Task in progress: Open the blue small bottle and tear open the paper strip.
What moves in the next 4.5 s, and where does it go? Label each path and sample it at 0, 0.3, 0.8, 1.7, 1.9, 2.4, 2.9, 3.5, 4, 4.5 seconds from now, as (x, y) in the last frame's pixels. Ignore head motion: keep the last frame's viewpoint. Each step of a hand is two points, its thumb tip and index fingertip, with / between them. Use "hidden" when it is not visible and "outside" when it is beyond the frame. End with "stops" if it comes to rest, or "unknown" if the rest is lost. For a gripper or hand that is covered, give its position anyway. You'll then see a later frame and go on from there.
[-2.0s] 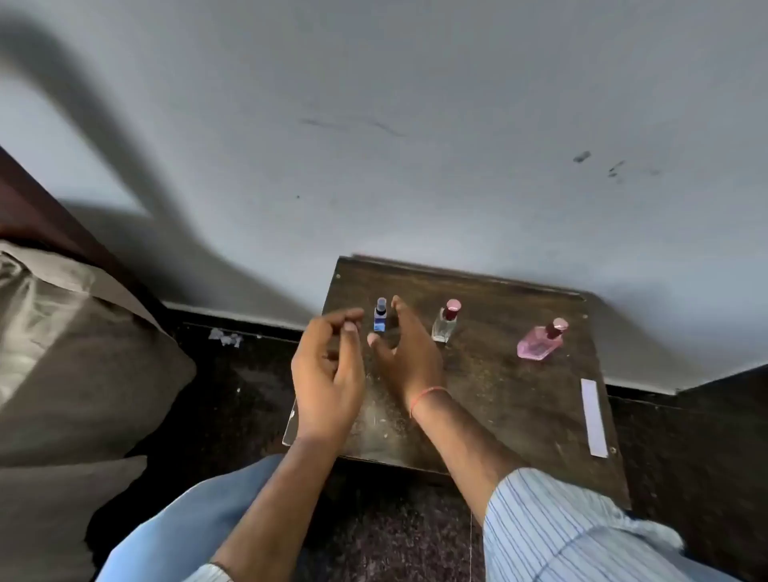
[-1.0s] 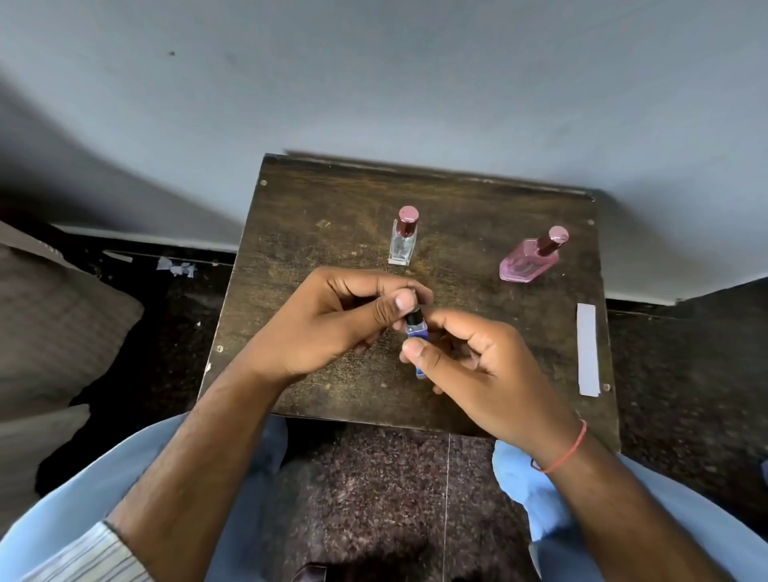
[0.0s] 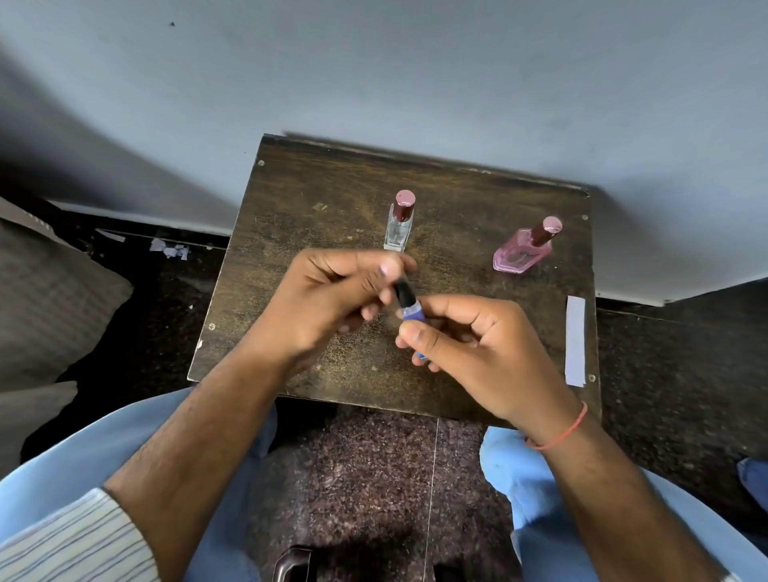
small blue spray bottle: (413, 314) (424, 309) (439, 316) stops
small clear plastic cap: (388, 290) (376, 294) (359, 301) stops
bundle of white paper strips: (575, 341) (575, 341) (575, 341) (583, 341) (601, 337) (528, 316) (463, 304) (455, 300) (475, 310) (434, 341)
white paper strip: hidden hidden hidden hidden hidden hidden hidden (427, 290) (418, 288) (393, 272)
left hand: (385, 258)/(402, 262) (363, 241)/(370, 232) (368, 312)/(369, 293) (412, 296)/(409, 284) (414, 293)/(412, 283) (407, 271)/(398, 291) (432, 333)/(442, 331) (432, 329)/(420, 320) (436, 313)/(418, 325) (410, 288)/(418, 250)
right hand: (416, 331)/(405, 323) (423, 322)/(427, 301) (441, 330)/(439, 302) (568, 340)/(596, 322) (585, 336)/(603, 311) (537, 319)/(525, 288) (470, 307)/(468, 283) (454, 320)/(453, 290) (479, 310)/(456, 291) (430, 337)/(414, 293)

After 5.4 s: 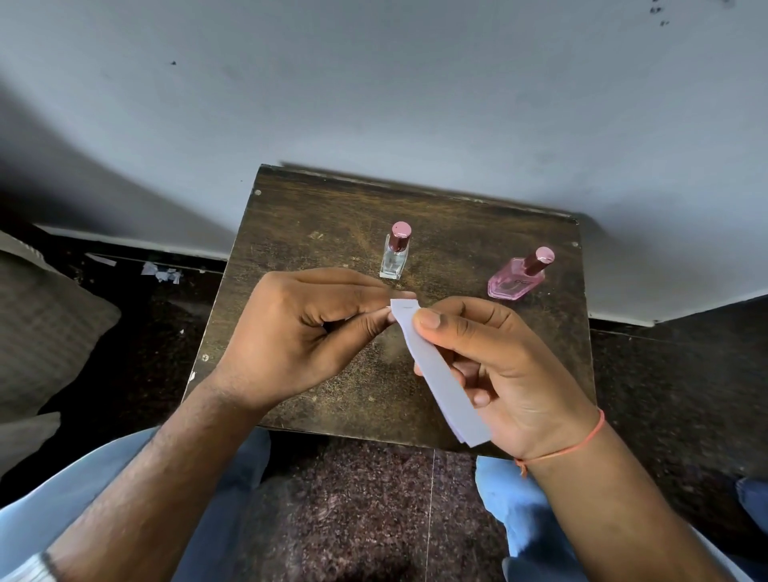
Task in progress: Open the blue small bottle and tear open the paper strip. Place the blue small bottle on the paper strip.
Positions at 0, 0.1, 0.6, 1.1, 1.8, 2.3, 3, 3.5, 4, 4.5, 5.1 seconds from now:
small blue spray bottle: (438, 344) (438, 344) (438, 344) (438, 344) (438, 344) (472, 327) (482, 338) (488, 334) (494, 330) hidden hidden
bundle of white paper strips: (437, 372) (447, 370) (613, 448) (540, 376) (541, 331) stops
white paper strip: (437, 303) (435, 299) (425, 281) (482, 339) (413, 346) (414, 336) (444, 334) (456, 336) (455, 334) (442, 335) (445, 334)
left hand: (392, 303)/(403, 284) (391, 301)/(405, 280) (367, 278)/(368, 273) (407, 294)/(419, 292) (397, 319)/(400, 297) (401, 315)/(407, 292) (419, 329)/(425, 277) (427, 334)/(433, 281) (425, 341)/(432, 270) (425, 340)/(429, 267) (422, 341)/(425, 266)
right hand: (415, 339)/(423, 340) (418, 332)/(429, 342) (533, 349)/(517, 376) (531, 347)/(538, 360) (426, 370)/(431, 328) (472, 317)/(431, 316) (492, 274)/(465, 343) (468, 289)/(485, 346) (466, 304)/(482, 357) (456, 304)/(473, 359) (461, 301)/(484, 356)

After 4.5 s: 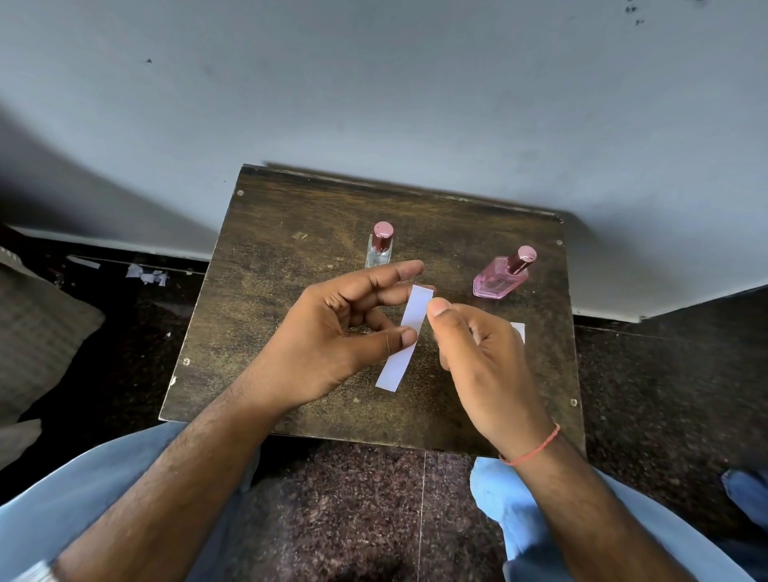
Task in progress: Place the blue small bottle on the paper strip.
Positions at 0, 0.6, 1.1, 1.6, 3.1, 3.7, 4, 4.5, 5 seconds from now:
small blue spray bottle: hidden hidden hidden hidden (423, 327) (435, 324) (434, 325) (416, 316) (403, 326)
small clear plastic cap: (337, 334) (337, 334) (337, 334) (337, 334) (337, 334) (337, 334) (337, 334) (337, 334) (348, 304)
white paper strip: (406, 338) (407, 338) (406, 336) (406, 338) (280, 315) (287, 310) (280, 296) stops
left hand: (407, 341)/(411, 267) (405, 341)/(407, 266) (405, 342)/(407, 267) (406, 341)/(409, 265) (300, 301)/(304, 261) (300, 298)/(301, 258) (298, 289)/(297, 247) (345, 355)/(356, 316) (352, 315)/(353, 298)
right hand: (436, 304)/(455, 359) (442, 301)/(466, 356) (444, 297)/(462, 355) (443, 297)/(464, 350) (382, 308)/(416, 352) (393, 305)/(428, 351) (396, 308)/(425, 352) (413, 327)/(401, 324) (389, 331)/(390, 310)

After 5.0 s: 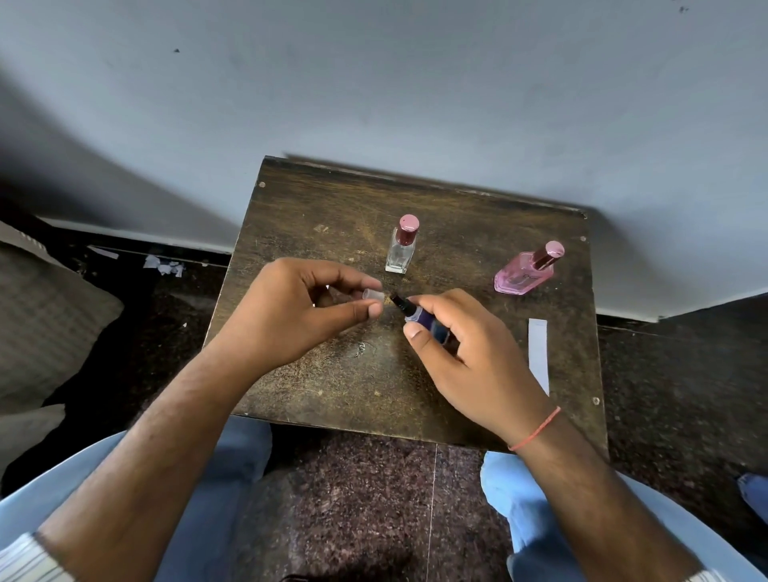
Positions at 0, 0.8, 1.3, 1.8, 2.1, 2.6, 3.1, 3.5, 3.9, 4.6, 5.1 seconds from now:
small blue spray bottle: (426, 320) (393, 328) (377, 309) (343, 272) (320, 271) (316, 260) (320, 254) stops
small clear plastic cap: (373, 296) (357, 314) (341, 287) (339, 252) (329, 253) (311, 244) (317, 236) stops
bundle of white paper strips: (539, 356) (539, 356) (539, 356) (539, 356) (539, 356) (539, 356) (539, 356) (539, 356) (539, 356) (539, 356) (588, 355)
white paper strip: (311, 287) (311, 287) (311, 287) (301, 301) (302, 303) (305, 307) (309, 304) (312, 303) stops
left hand: (377, 308)/(377, 291) (356, 328)/(368, 306) (327, 301)/(326, 259) (311, 327)/(313, 270) (313, 326)/(313, 271) (312, 328)/(312, 276) (312, 328)/(312, 276) (313, 326)/(313, 279) (331, 288)/(332, 287) (454, 336)/(452, 333) (475, 343)/(471, 342)
right hand: (412, 325)/(412, 304) (386, 335)/(386, 313) (363, 312)/(366, 292) (342, 283)/(348, 268) (328, 275)/(335, 266) (318, 268)/(331, 262) (328, 259)/(338, 255) (334, 273)/(338, 231) (352, 305)/(346, 279) (492, 346)/(513, 345) (570, 359)/(602, 337)

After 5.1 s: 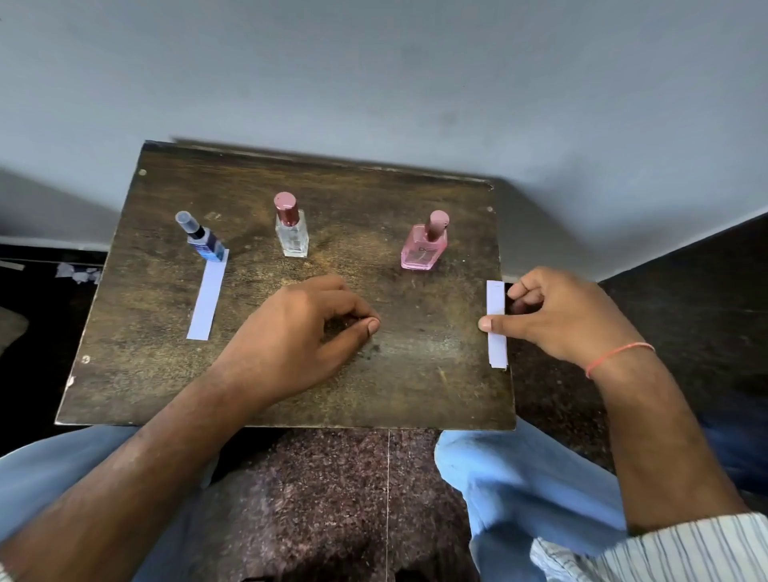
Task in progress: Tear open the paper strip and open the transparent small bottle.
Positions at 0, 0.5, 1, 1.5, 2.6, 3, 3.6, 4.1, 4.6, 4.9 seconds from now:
bundle of white paper strips: (497, 324) (425, 355) (359, 349) (360, 352) (355, 347) (427, 350) (453, 335) (431, 328) (399, 317) (399, 317)
white paper strip: hidden hidden (349, 359) (329, 350) (333, 295) (340, 309) (342, 320) (306, 340) stops
left hand: (371, 322)/(372, 322) (380, 333)/(387, 329) (343, 317)/(355, 306) (332, 314)/(353, 298) (313, 291)/(329, 281) (336, 283)/(339, 252) (342, 314)/(317, 312) (308, 341)/(313, 320) (293, 327)/(290, 301) (281, 305)/(284, 297)
right hand: (477, 329)/(509, 305) (416, 354)/(426, 333) (360, 342)/(360, 324) (357, 344)/(346, 322) (341, 318)/(363, 317) (428, 318)/(436, 329) (458, 305)/(485, 294) (347, 290)/(348, 269) (296, 254)/(305, 187) (297, 245)/(304, 216)

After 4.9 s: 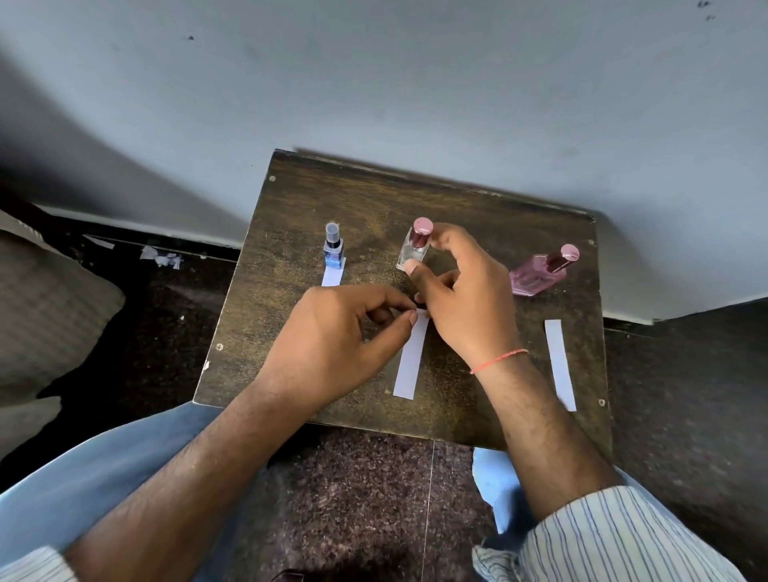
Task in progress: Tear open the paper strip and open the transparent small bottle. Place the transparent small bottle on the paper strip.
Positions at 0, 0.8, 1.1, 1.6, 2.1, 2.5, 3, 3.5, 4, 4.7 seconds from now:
white paper strip: (412, 354) (412, 354) (412, 354) (412, 354) (412, 354) (412, 356) (430, 338) (443, 341) (439, 325) (441, 328)
small transparent glass bottle: (413, 253) (456, 289) (469, 288) (467, 287) (495, 296) (527, 312) (503, 299) (492, 307) (488, 315) (504, 310)
pink metallic bottle cap: (421, 230) (444, 263) (422, 274) (395, 287) (400, 285) (400, 285) (400, 285) (400, 285) (400, 285) hidden
left hand: (408, 319)/(410, 311) (441, 272)/(439, 251) (421, 288)/(426, 269) (401, 297)/(395, 264) (427, 325)/(404, 316) (424, 341)/(416, 311) (434, 323)/(422, 329) (449, 329)/(439, 336) (441, 316)/(436, 311) (440, 323)/(445, 283)
right hand: (417, 261)/(426, 235) (458, 299)/(463, 267) (472, 297)/(478, 268) (473, 295)/(477, 266) (508, 288)/(471, 276) (546, 255)/(499, 302) (454, 299)/(457, 291) (442, 304)/(449, 303) (501, 257)/(450, 285) (481, 280)/(476, 324)

